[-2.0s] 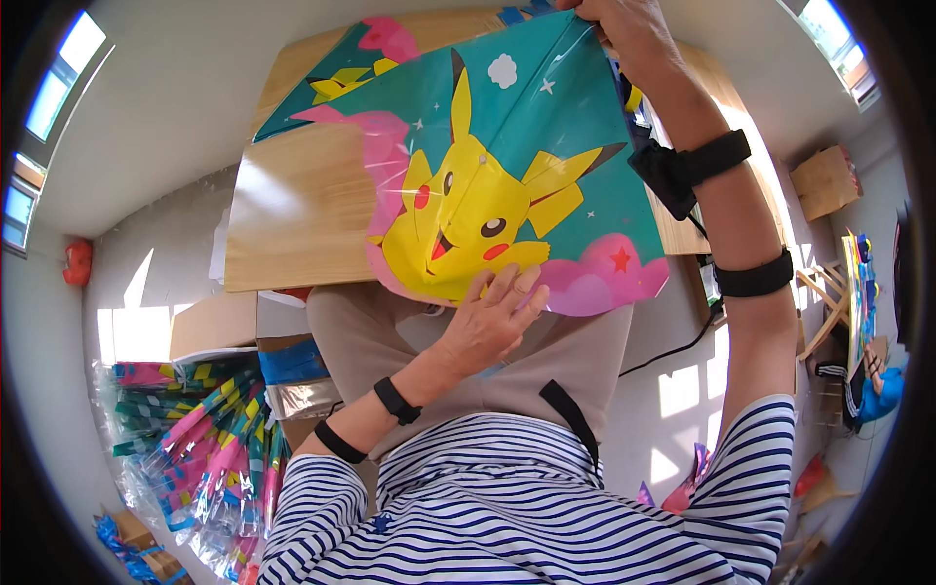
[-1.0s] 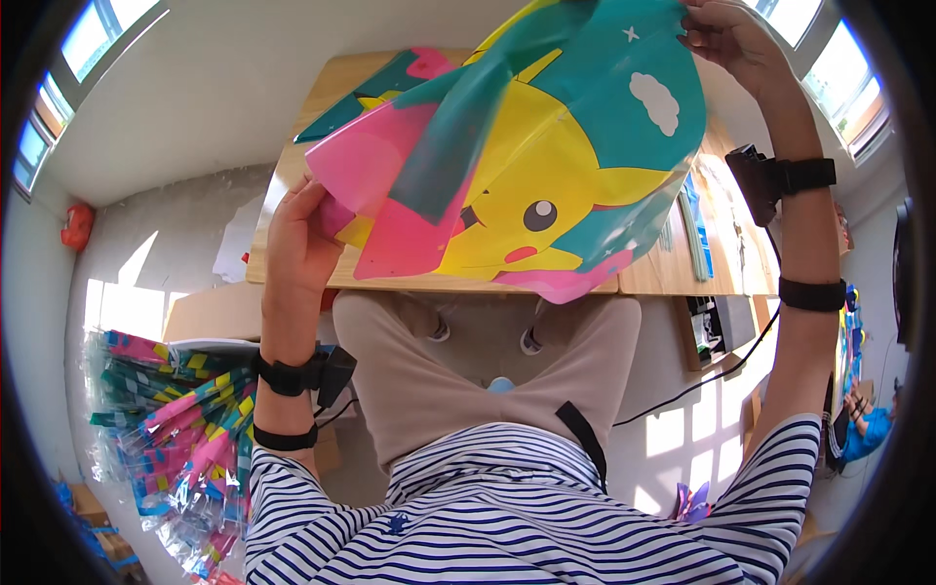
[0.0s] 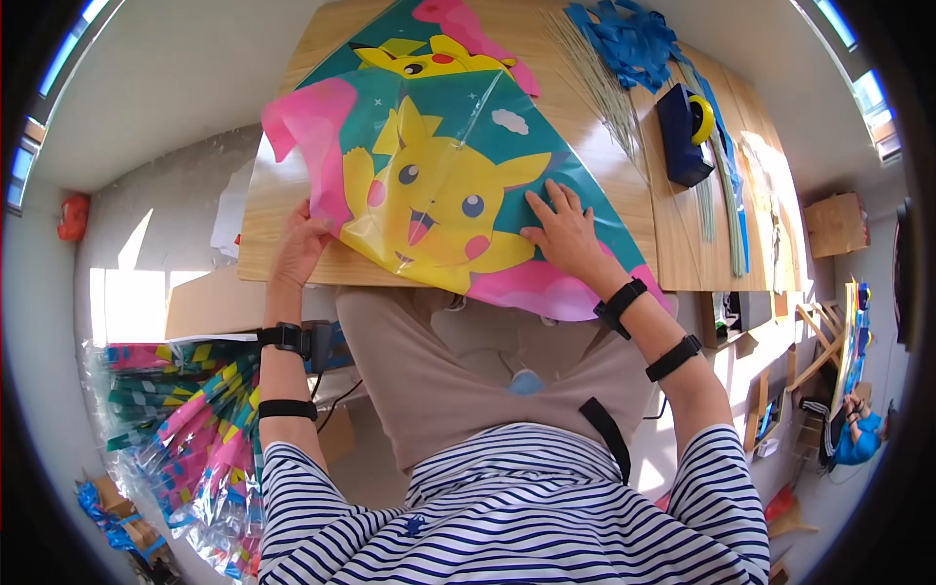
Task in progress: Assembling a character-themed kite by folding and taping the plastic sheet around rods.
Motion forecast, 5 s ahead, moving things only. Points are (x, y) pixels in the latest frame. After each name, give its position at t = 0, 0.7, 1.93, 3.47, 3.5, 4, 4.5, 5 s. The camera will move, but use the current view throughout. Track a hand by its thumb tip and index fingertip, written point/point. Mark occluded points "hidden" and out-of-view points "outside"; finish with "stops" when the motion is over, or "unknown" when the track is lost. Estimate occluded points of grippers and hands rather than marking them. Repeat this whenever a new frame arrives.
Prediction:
Pikachu kite sheet: (453, 197) (437, 182) (427, 216) (432, 245) (431, 245) (429, 245) (454, 249) (464, 242)
thin pale rod: hidden hidden hidden (522, 174) (521, 174) (534, 177) (532, 176) (535, 197)
left hand: (327, 215)/(332, 193) (314, 214)/(314, 209) (342, 356)/(333, 347) unknown
right hand: (527, 235)/(532, 196) (515, 229)/(525, 190) (527, 209)/(515, 172) (591, 230)/(588, 229) (590, 229)/(587, 229) (590, 263)/(596, 251) (591, 249)/(603, 240) (604, 256)/(615, 243)

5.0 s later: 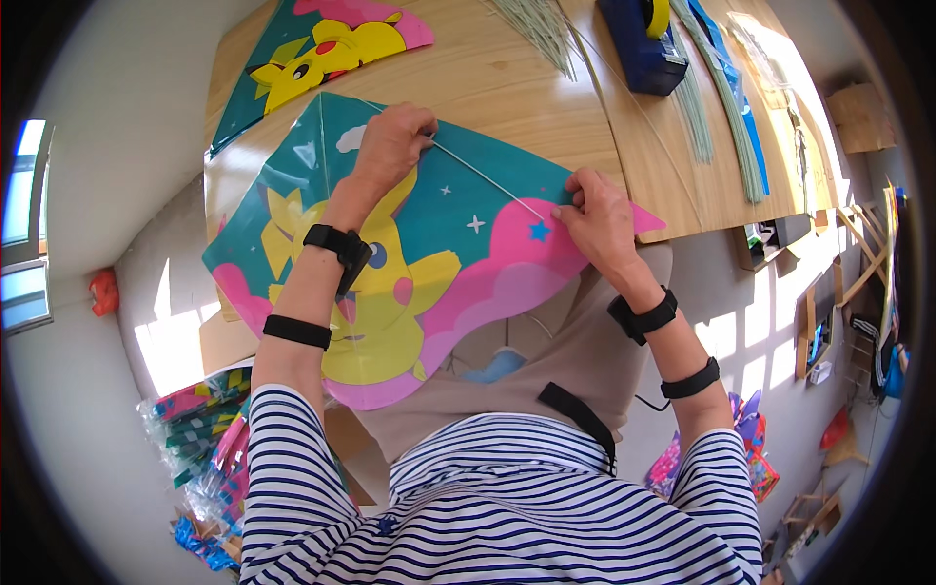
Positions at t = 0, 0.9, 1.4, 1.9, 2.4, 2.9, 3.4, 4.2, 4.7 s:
Pikachu kite sheet: (383, 241) (383, 242) (382, 244) (330, 250) stops
thin pale rod: (461, 161) (443, 165) (455, 163) (440, 172) (437, 178) (443, 174) (444, 166) (455, 162) (458, 163)
left hand: (425, 141)/(428, 128) (416, 151)/(415, 145) (408, 173)/(403, 142) (308, 224)/(279, 192) (408, 193)/(406, 175) (421, 170)/(421, 164) (425, 160)/(425, 158) (429, 157)/(423, 156) (434, 158)/(425, 156)
right hand: (561, 210)/(573, 191) (543, 214)/(541, 203) (564, 203)/(561, 199) (559, 225)/(561, 222) (541, 216)/(548, 214) (548, 213)/(552, 209) (555, 199)/(560, 192) (517, 270)/(511, 232) (515, 271)/(510, 230)

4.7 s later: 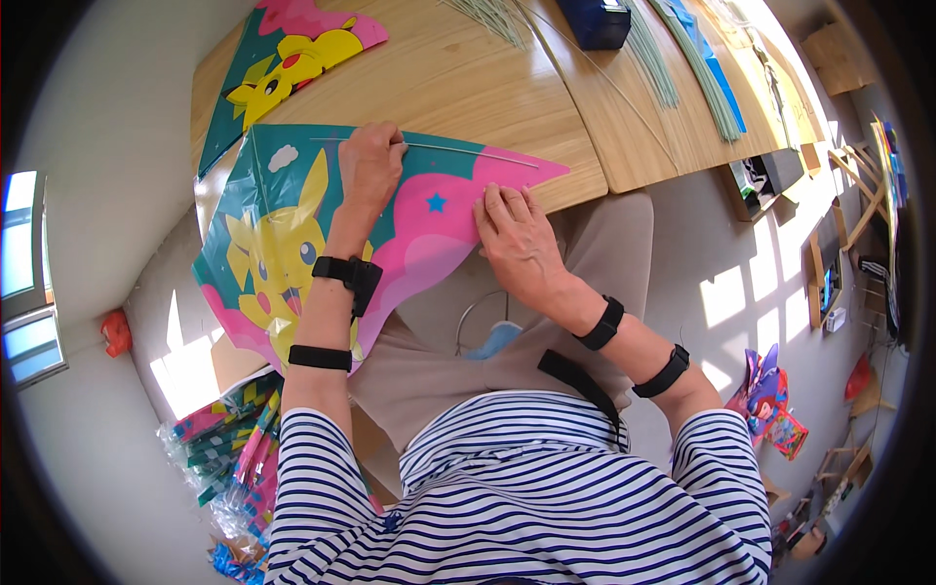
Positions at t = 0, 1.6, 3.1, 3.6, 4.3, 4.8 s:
right hand: (495, 240)/(483, 201) (554, 165)/(556, 162) (538, 168)/(550, 166) (539, 169)/(550, 168) (538, 169)/(550, 168) (546, 173)/(552, 167)

